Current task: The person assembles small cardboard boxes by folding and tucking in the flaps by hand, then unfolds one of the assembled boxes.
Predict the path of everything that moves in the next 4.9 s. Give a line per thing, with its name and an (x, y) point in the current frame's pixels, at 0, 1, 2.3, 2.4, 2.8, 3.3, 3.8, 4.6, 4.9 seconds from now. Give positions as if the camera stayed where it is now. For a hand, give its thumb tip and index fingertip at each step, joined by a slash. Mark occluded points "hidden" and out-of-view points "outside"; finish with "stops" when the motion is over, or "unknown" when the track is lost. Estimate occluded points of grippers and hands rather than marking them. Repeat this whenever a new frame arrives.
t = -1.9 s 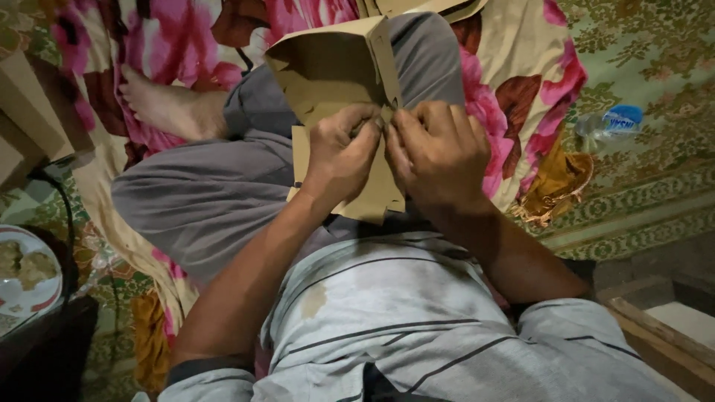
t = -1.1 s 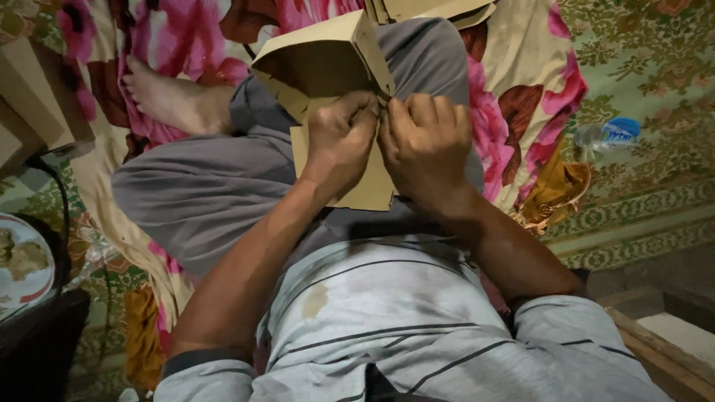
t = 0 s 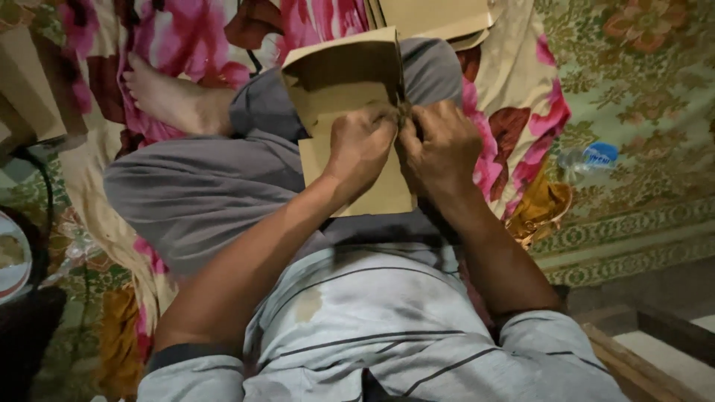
brown cardboard clamshell box: (349, 121) (341, 129) (305, 136) (298, 135) (296, 131) (286, 138) stops
left hand: (391, 119)/(401, 117) (389, 113)/(376, 135) (238, 122)/(256, 123) (234, 124)/(247, 127) (232, 119)/(243, 111) (201, 119)/(154, 109) (310, 105)/(312, 97) (308, 103)/(319, 114) (305, 94)/(316, 107)
right hand: (407, 120)/(412, 114) (398, 109)/(410, 95) (346, 101)/(349, 97) (331, 103)/(338, 98) (327, 92)/(328, 91) (322, 96)/(323, 97) (322, 94)/(323, 90) (322, 95)/(323, 96) (317, 94)/(319, 95)

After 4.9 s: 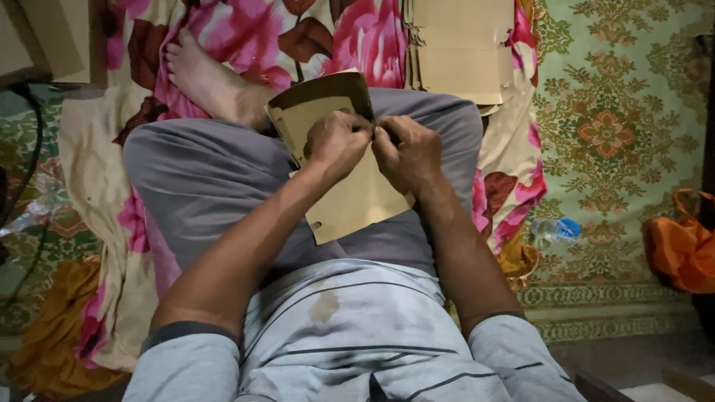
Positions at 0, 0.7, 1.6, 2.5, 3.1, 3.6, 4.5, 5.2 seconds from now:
brown cardboard clamshell box: (336, 156) (339, 156) (340, 155) (326, 174) (335, 194) (339, 199) (336, 185) (340, 164)
left hand: (360, 127)/(364, 140) (342, 126)/(348, 107) (312, 131)/(285, 106) (267, 126)/(289, 127) (280, 142)/(284, 129) (285, 143)/(289, 131) (291, 158)/(295, 142) (254, 171)/(268, 165)
right hand: (378, 130)/(378, 131) (377, 126)/(381, 137) (379, 122)/(386, 143) (384, 177)/(377, 166) (384, 202)/(384, 183) (409, 200)/(397, 186) (397, 200)/(390, 199) (404, 181)/(396, 177)

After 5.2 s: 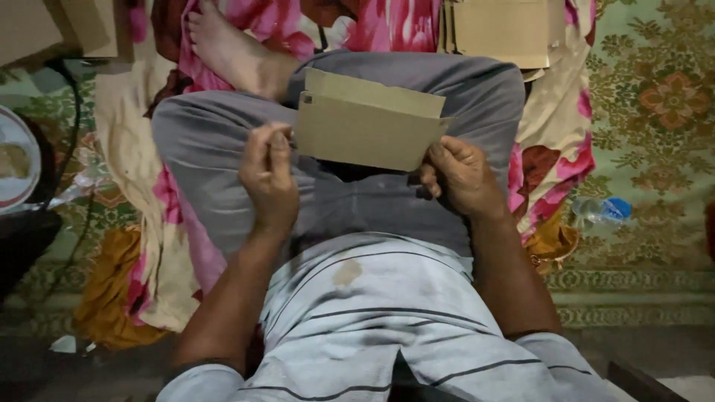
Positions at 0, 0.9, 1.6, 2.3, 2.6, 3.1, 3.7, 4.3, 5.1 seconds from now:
brown cardboard clamshell box: (369, 127) (372, 124) (377, 126) (357, 135) (360, 137) (355, 138) (359, 127) (358, 127) (344, 118)
left hand: (278, 135)/(292, 128) (315, 135)/(310, 117) (335, 150)/(323, 129) (353, 168)/(327, 134) (349, 171)/(338, 150) (348, 176)/(346, 161) (336, 143)/(318, 115) (248, 169)/(234, 147) (363, 198)/(355, 192)
right hand: (436, 146)/(429, 142) (432, 151)/(415, 140) (432, 148)/(413, 133) (407, 166)/(413, 150) (413, 164)/(420, 146) (412, 171)/(425, 145) (409, 185)/(412, 176) (405, 187)/(407, 173) (374, 194)/(374, 178)

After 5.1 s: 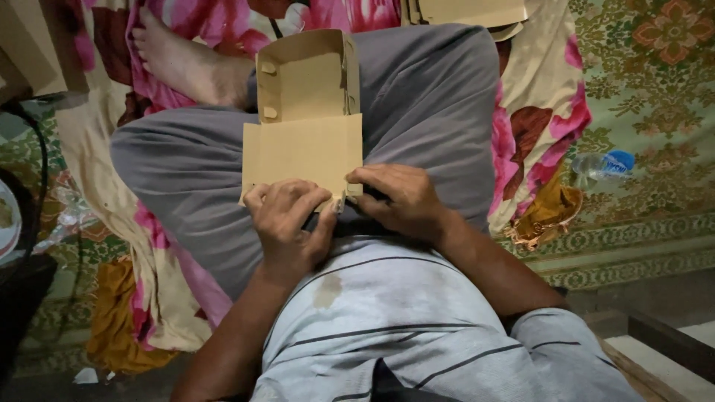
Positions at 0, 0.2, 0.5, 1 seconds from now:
left hand: (339, 201)/(330, 196) (349, 215)/(337, 201) (338, 197)/(333, 201) (349, 215)/(337, 205)

